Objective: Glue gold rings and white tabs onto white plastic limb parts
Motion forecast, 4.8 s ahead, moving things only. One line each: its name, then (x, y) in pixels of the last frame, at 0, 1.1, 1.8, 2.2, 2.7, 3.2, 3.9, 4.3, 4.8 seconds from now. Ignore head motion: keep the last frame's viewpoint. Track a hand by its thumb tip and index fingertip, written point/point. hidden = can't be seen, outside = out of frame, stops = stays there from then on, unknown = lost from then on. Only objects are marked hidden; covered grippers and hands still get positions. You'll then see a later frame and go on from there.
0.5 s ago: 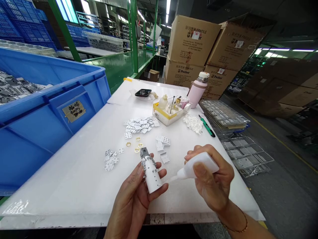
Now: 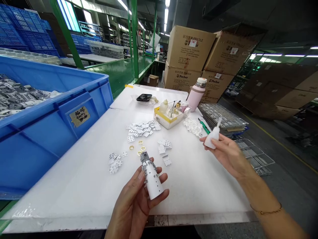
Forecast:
white plastic limb part with gray tip: (152, 177) (130, 183) (140, 176) (146, 182) (151, 187) (153, 187) (151, 185) (145, 176) (141, 178)
white glue bottle: (213, 137) (205, 145) stops
square white tab: (167, 161) (167, 161) (164, 159) (157, 170) (152, 179) (153, 181) (154, 188) (147, 183) (143, 186)
left hand: (149, 172)/(151, 161) (129, 180)/(129, 171) (140, 177)/(135, 164) (148, 176)/(147, 171) (150, 178)/(155, 174) (150, 178)/(154, 174) (152, 177)/(156, 173) (151, 182)/(138, 164) (145, 184)/(139, 165)
right hand: (211, 138)/(207, 137) (153, 137)/(153, 140) (166, 162)/(169, 161) (166, 171)/(159, 168) (166, 187)/(153, 181) (171, 189)/(156, 184) (171, 207)/(154, 194) (155, 148)/(152, 150) (144, 129)/(145, 134)

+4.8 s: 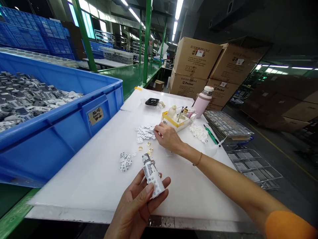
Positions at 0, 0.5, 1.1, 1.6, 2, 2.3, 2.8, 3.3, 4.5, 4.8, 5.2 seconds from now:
white plastic limb part with gray tip: (153, 177) (155, 175) (160, 177) (162, 178) (161, 178) (161, 178) (160, 179) (166, 179) (168, 162) (167, 159) (164, 164)
square white tab: (154, 185) (157, 182) (162, 184) (162, 183) (162, 183) (161, 184) (161, 185) (170, 189) hidden hidden hidden
white tab with gray dots: hidden (168, 165) (177, 164) (171, 174) (170, 176) (168, 176) (168, 176) (173, 184) (167, 175) (166, 171) (158, 176)
left hand: (158, 182)/(149, 165) (156, 176)/(150, 159) (162, 182)/(159, 164) (161, 181)/(158, 166) (161, 181)/(158, 165) (161, 182)/(158, 167) (161, 182)/(158, 167) (170, 178)/(167, 163) (167, 172)/(160, 176) (166, 170)/(161, 170) (159, 172)/(160, 167)
right hand: (154, 131)/(155, 136) (173, 165)/(167, 162) (184, 166)/(177, 160) (181, 181)/(174, 175) (181, 184)/(173, 176) (182, 185)/(171, 177) (183, 187)/(169, 180) (177, 186)/(177, 179) (175, 181)/(174, 161) (178, 177)/(175, 158) (215, 150)/(221, 147)

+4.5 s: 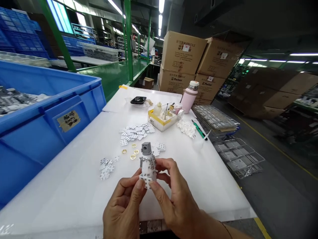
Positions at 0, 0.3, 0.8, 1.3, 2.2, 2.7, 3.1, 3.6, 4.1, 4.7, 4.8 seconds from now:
white plastic limb part with gray tip: (148, 166) (147, 163) (146, 167) (148, 168) (151, 167) (151, 167) (151, 167) (150, 167) (151, 167) (150, 174) (148, 176)
white glue bottle: (199, 144) (199, 144) (199, 144) (194, 147) (191, 155) (191, 156) (196, 157) (192, 160) (192, 160) (193, 150) (191, 153)
white tab with gray dots: (147, 180) (145, 176) (140, 181) (143, 182) (146, 180) (146, 180) (146, 180) (146, 180) (146, 180) (144, 189) (142, 192)
left hand: (147, 177)/(141, 181) (146, 174)/(142, 175) (141, 177)/(142, 171) (144, 180)/(143, 172) (147, 179)/(149, 173) (146, 178)/(149, 172) (146, 180)/(148, 173) (147, 178)/(149, 172) (146, 179)/(148, 172) (143, 191)/(143, 182) (141, 193)/(141, 184)
right hand: (155, 186)/(154, 165) (157, 181)/(154, 161) (200, 145)/(206, 142) (198, 139)/(197, 149) (187, 151)/(183, 152) (188, 152)/(184, 154) (194, 154)/(187, 153) (190, 157)/(184, 157) (190, 158)/(184, 157) (188, 152)/(193, 153) (188, 154)/(192, 152)

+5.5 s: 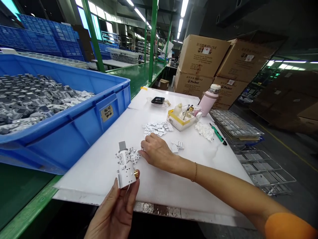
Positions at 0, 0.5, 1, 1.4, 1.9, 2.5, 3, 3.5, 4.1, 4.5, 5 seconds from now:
white plastic limb part with gray tip: (126, 166) (129, 163) (128, 163) (126, 163) (137, 161) (142, 157) (155, 154) (154, 154) (157, 154) (160, 154) (163, 153)
white tab with gray dots: (119, 181) (122, 177) (122, 176) (120, 177) (132, 173) (139, 169) (153, 165) (153, 165) (157, 165) (156, 168) (159, 165)
tiny white tab: (139, 152) hidden hidden hidden hidden hidden (161, 155) (159, 157) (162, 158) hidden hidden
left hand: (118, 184)/(123, 167) (123, 180)/(125, 163) (122, 179)/(124, 163) (119, 180)/(122, 165) (131, 176)/(133, 163) (138, 171)/(137, 158) (152, 165)/(149, 154) (152, 167)/(152, 159) (154, 165)/(154, 163) (153, 164)/(153, 166) (164, 167)/(156, 168)
right hand: (141, 151)/(144, 150) (142, 150)/(143, 148) (151, 147)/(147, 152) (150, 148)/(150, 150) (161, 159)/(160, 161) (159, 161)/(160, 166) (167, 159)/(162, 158) (165, 164)/(160, 161) (162, 166)/(165, 163) (161, 170)/(159, 164) (164, 172)/(164, 161)

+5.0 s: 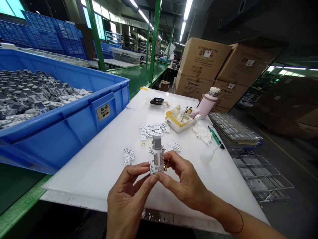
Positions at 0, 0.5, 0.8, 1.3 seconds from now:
white plastic limb part with gray tip: (158, 156) (151, 156) (145, 156) (145, 154)
thin black stick: (184, 115) (185, 112) (185, 112) (166, 134)
left hand: (157, 171)/(149, 171) (151, 166)/(145, 166) (146, 164)/(142, 168) (146, 163)/(142, 168)
right hand: (157, 176)/(157, 165) (187, 110)/(188, 108) (186, 104)/(187, 108) (172, 115)/(176, 123)

